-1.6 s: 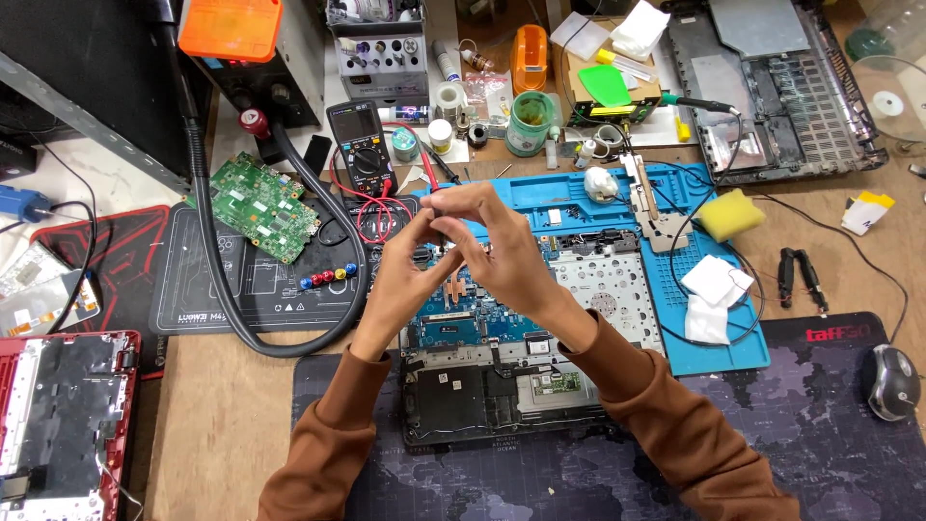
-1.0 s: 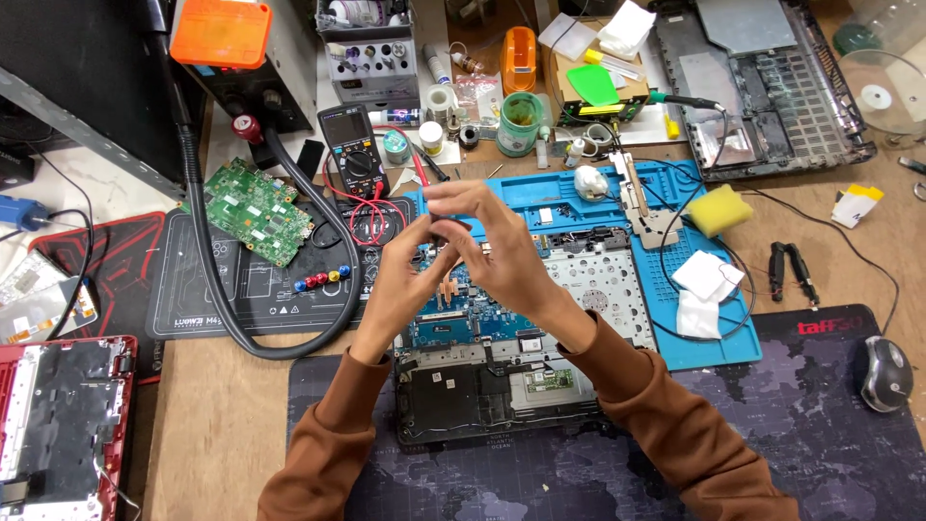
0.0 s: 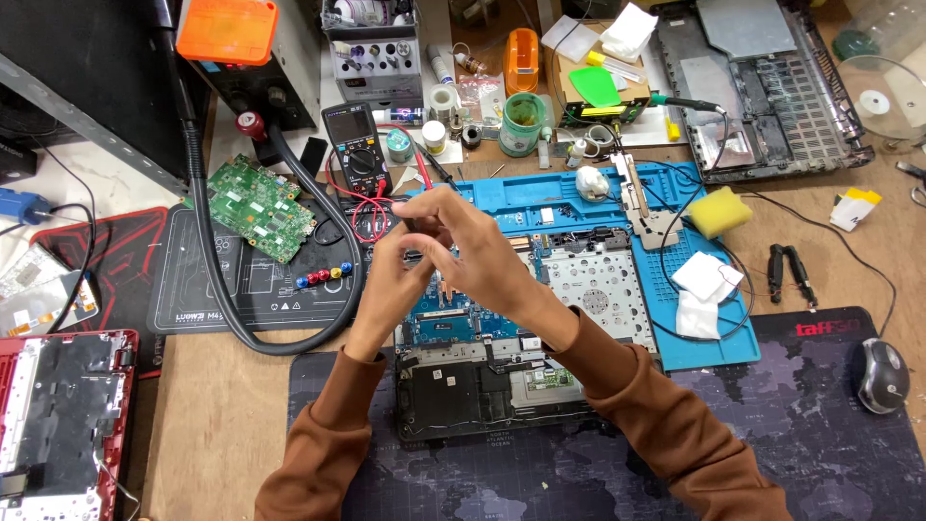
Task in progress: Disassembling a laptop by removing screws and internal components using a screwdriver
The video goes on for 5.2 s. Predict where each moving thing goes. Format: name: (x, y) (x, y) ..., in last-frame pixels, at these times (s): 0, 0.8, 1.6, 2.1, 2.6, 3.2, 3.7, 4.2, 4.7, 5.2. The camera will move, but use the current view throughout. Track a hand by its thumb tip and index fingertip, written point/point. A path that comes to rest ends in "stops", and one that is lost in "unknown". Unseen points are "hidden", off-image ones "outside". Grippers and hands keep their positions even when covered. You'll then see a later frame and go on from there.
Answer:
black precision screwdriver with blue cap: (411, 227) (577, 162) (645, 154) (648, 154) (639, 154) (597, 180) (500, 240) (479, 238) (485, 226) (429, 217)
left hand: (445, 245)/(453, 239) (546, 233)/(522, 162) (534, 216)/(527, 219) (532, 215)/(524, 218) (528, 209)/(521, 215) (480, 236)/(477, 237) (395, 263)/(397, 261) (394, 262)/(398, 261) (388, 257)/(388, 243) (368, 284)/(388, 275)
right hand: (407, 235)/(401, 214) (576, 163)/(613, 114) (649, 144)/(666, 114) (651, 144)/(671, 113) (641, 148)/(658, 116) (610, 169)/(633, 145) (515, 240)/(544, 221) (491, 237)/(519, 214) (497, 225)/(528, 198) (443, 213)/(468, 172)

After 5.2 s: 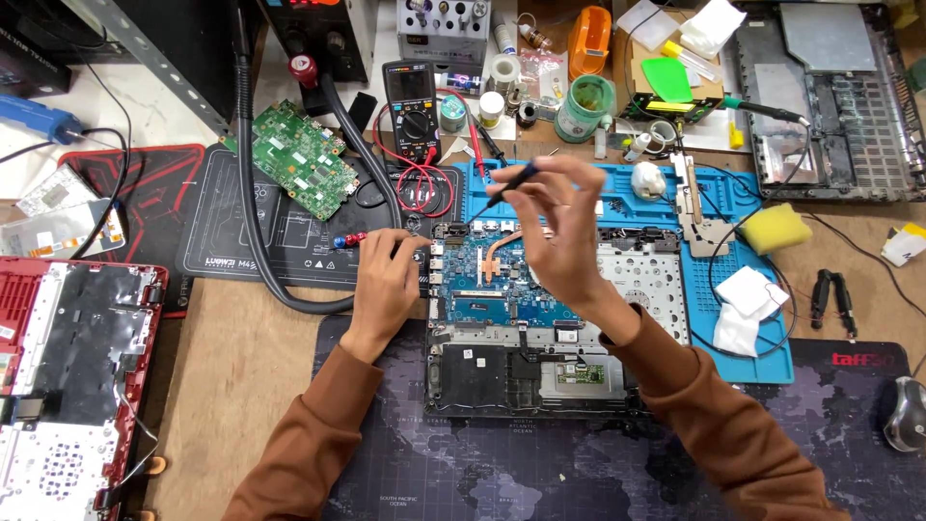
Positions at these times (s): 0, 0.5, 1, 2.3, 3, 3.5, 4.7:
black precision screwdriver with blue cap: (501, 192) (444, 196) (433, 181) (428, 196) (411, 210) (414, 209) (679, 170)
left hand: (406, 253)/(427, 247) (406, 255)/(432, 253) (408, 254)/(431, 253) (409, 256)/(432, 249) (406, 257)/(434, 249) (408, 256)/(434, 251) (593, 204)/(602, 209)
right hand: (514, 190)/(553, 151) (449, 202)/(453, 169) (424, 193)/(435, 147) (436, 198)/(440, 177) (421, 212)/(417, 192) (420, 215)/(415, 191) (676, 175)/(661, 163)

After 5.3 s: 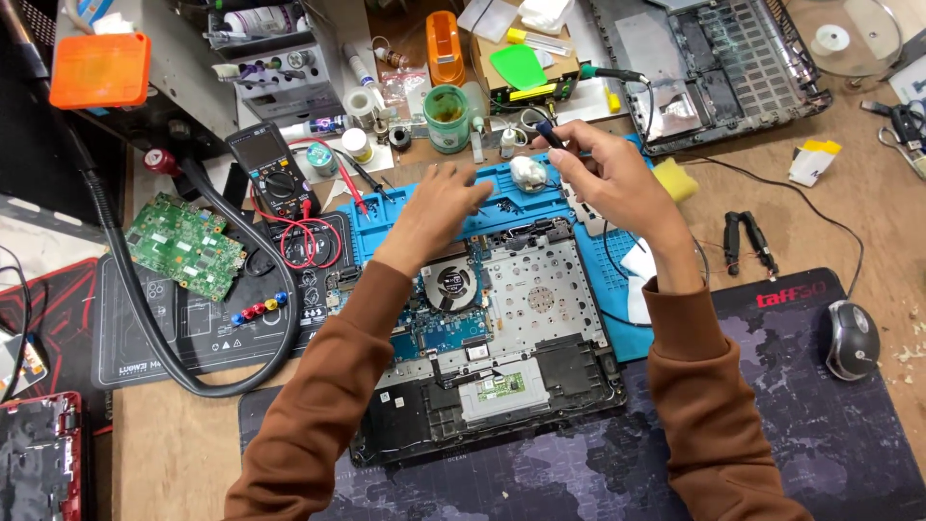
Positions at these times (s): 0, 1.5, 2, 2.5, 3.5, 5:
black precision screwdriver with blue cap: (556, 140) (495, 224) (493, 223) (494, 227) (517, 158) (517, 190)
left hand: (472, 201)/(479, 204) (472, 236)/(476, 226) (470, 238)/(476, 233) (471, 236)/(475, 232) (470, 208)/(473, 205) (429, 236)/(420, 228)
right hand: (552, 153)/(534, 142) (506, 248)/(496, 213) (507, 247)/(495, 215) (501, 248)/(489, 222) (507, 160)/(501, 128) (539, 176)/(552, 158)

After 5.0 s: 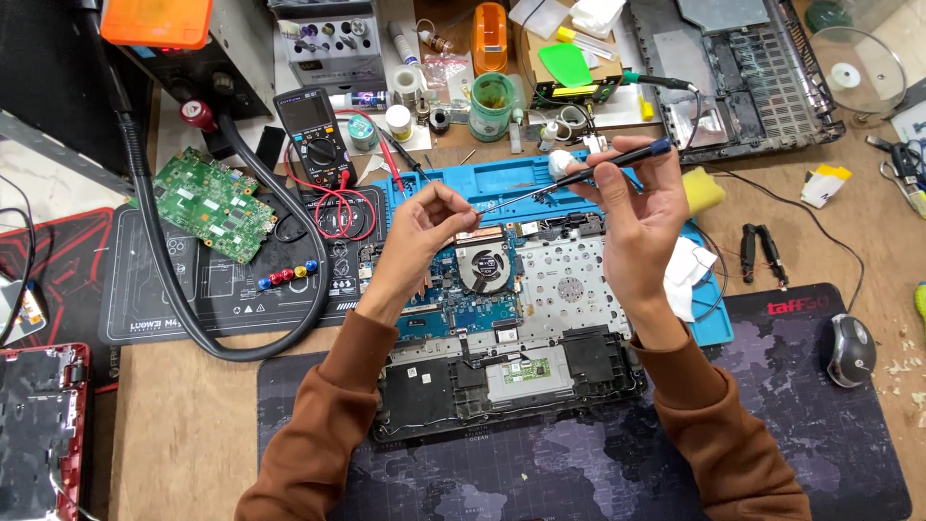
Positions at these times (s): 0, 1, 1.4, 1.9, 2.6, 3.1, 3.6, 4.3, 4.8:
black precision screwdriver with blue cap: (582, 175) (547, 199) (532, 196) (532, 200) (530, 205) (533, 201) (527, 205) (604, 174) (630, 177)
left hand: (477, 215)/(468, 207) (495, 251)/(494, 243) (495, 251)/(494, 243) (495, 252)/(493, 244) (494, 252)/(494, 240) (488, 264)/(496, 240) (487, 256)/(494, 239) (499, 203)/(505, 204) (504, 204)/(505, 196)
right hand: (607, 163)/(619, 147) (544, 206)/(567, 174) (527, 201)/(546, 170) (523, 206)/(553, 183) (541, 184)/(559, 168) (545, 185)/(559, 172) (533, 191)/(546, 172) (610, 174)/(659, 139) (636, 177)/(697, 147)

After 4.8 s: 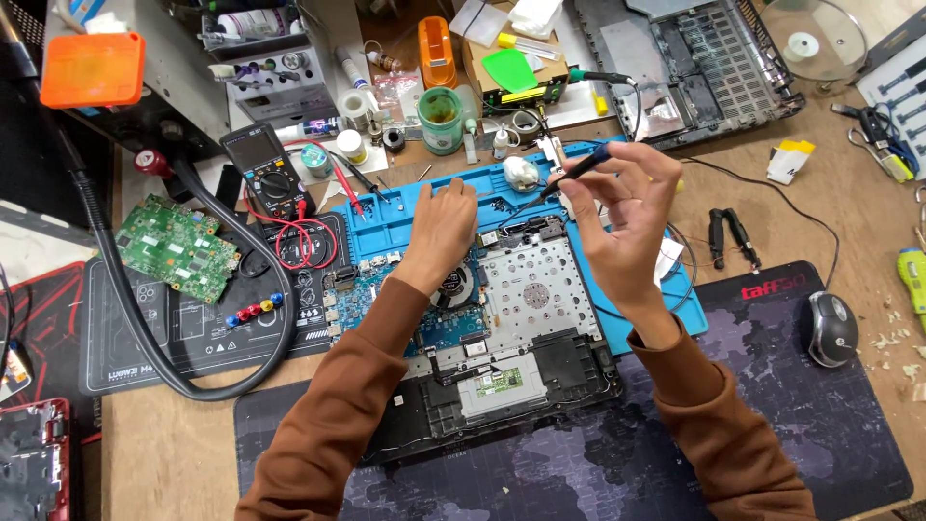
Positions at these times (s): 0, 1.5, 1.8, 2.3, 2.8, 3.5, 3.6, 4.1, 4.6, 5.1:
black precision screwdriver with blue cap: (560, 181) (539, 191) (441, 241) (386, 261) (387, 266) (373, 267) (384, 265) (376, 264) (377, 267) (381, 255)
left hand: (468, 213)/(467, 205) (430, 213)/(434, 202) (396, 258)/(395, 239) (400, 290)/(389, 251) stops
right hand: (567, 180)/(618, 145) (560, 188)/(616, 179) (451, 239)/(479, 204) (394, 269)/(388, 239) (384, 273)/(395, 250) (377, 267)/(377, 252) (385, 272)/(393, 254) (376, 270)/(377, 255) (382, 275)/(387, 261) (390, 262)/(382, 235)

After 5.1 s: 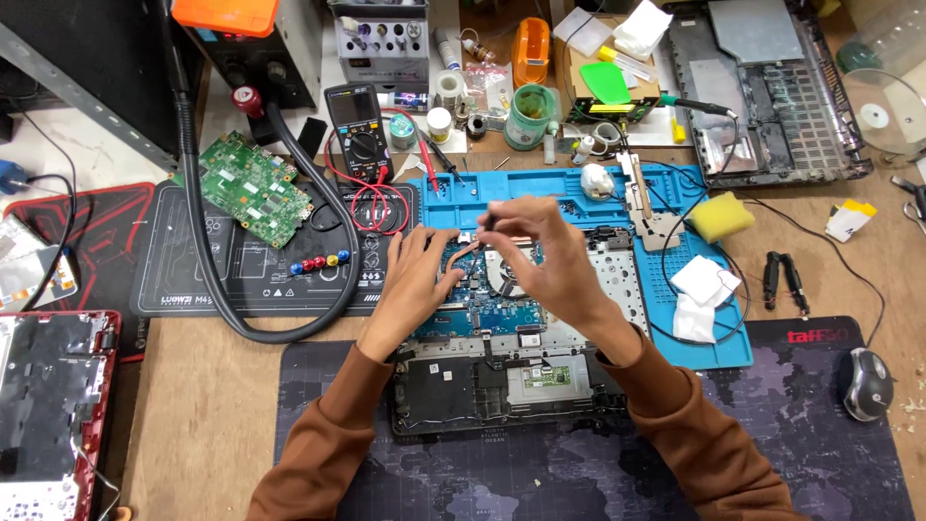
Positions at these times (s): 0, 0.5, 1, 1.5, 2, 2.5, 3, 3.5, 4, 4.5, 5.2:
black precision screwdriver with blue cap: (485, 229) (635, 177) (691, 159) (673, 181) (686, 203) (673, 202) (686, 198) (681, 208) (675, 174) (629, 186) (622, 184)
left hand: (462, 271)/(459, 233) (508, 226)/(510, 217) (534, 220)/(531, 225) (538, 218)/(535, 219) (533, 227)/(530, 233) (531, 226)/(531, 231) (540, 224)/(537, 230) (544, 225)/(542, 232) (552, 255)/(558, 237) (547, 256)/(557, 246) (562, 247)/(557, 242)
right hand: (489, 238)/(494, 209) (649, 163)/(702, 133) (699, 149)/(756, 124) (682, 174)/(737, 151) (713, 203)/(776, 194) (696, 202)/(755, 195) (712, 196)/(771, 192) (700, 198)/(773, 203) (692, 167)/(735, 151) (639, 179)/(664, 150) (631, 173)/(652, 149)

